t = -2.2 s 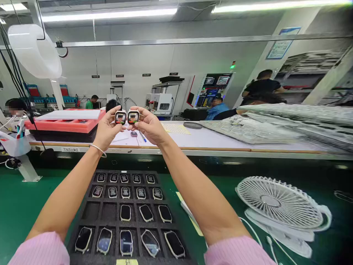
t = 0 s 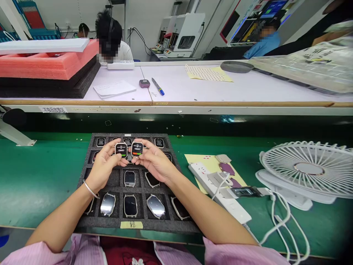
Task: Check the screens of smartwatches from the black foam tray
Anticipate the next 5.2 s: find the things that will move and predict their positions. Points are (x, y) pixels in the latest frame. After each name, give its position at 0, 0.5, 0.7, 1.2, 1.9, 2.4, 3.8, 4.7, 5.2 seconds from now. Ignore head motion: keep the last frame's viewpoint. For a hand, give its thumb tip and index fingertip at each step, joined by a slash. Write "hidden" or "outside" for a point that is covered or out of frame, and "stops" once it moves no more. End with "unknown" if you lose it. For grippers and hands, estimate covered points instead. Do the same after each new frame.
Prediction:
silver-framed smartwatch: (121, 150) (122, 151) (122, 152) (119, 154) (92, 178) stops
silver-framed smartwatch: (137, 149) (139, 148) (139, 150) (137, 153) (111, 177) hidden (114, 180) stops
silver-framed smartwatch: (130, 178) (130, 178) (130, 178) (130, 178) (130, 179) (131, 179) (119, 154) (118, 156) (121, 158)
silver-framed smartwatch: (152, 180) (152, 180) (152, 180) (152, 180) (152, 180) (152, 180) (133, 157) stops
left hand: (124, 154)/(120, 140) (120, 149)/(119, 140) (122, 149)/(122, 142) (127, 155)/(122, 145) (92, 184)/(96, 168) (131, 184)/(125, 180) (128, 156)/(124, 143) (125, 159)/(123, 145) (128, 159)/(126, 148)
right hand: (138, 157)/(135, 142) (139, 155)/(136, 141) (136, 150)/(135, 143) (135, 153)/(133, 146) (109, 186)/(107, 171) (158, 166)/(159, 167) (135, 159)/(132, 150) (138, 161)/(131, 150) (137, 163)/(131, 151)

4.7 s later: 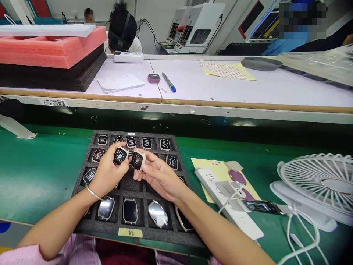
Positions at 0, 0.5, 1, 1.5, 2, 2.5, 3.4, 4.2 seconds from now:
silver-framed smartwatch: (120, 156) (122, 158) (121, 158) (121, 158) (122, 159) (123, 160) (120, 158) (129, 158)
silver-framed smartwatch: (137, 160) (137, 161) (137, 162) (138, 160) (138, 162) (139, 162) (139, 161) (145, 159)

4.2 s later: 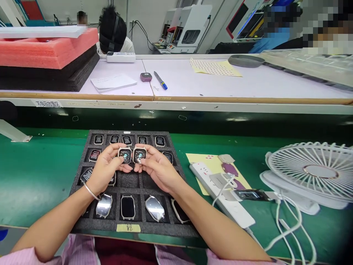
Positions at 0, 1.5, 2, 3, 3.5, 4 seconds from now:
silver-framed smartwatch: (125, 155) (128, 158) (128, 159) (126, 157) hidden (98, 146)
silver-framed smartwatch: (140, 155) (142, 157) (142, 157) (141, 156) (141, 167) hidden
right hand: (138, 160)/(136, 147) (142, 152)/(138, 149) (137, 159)/(137, 150) (138, 163)/(136, 149) (140, 184)/(138, 153) unknown

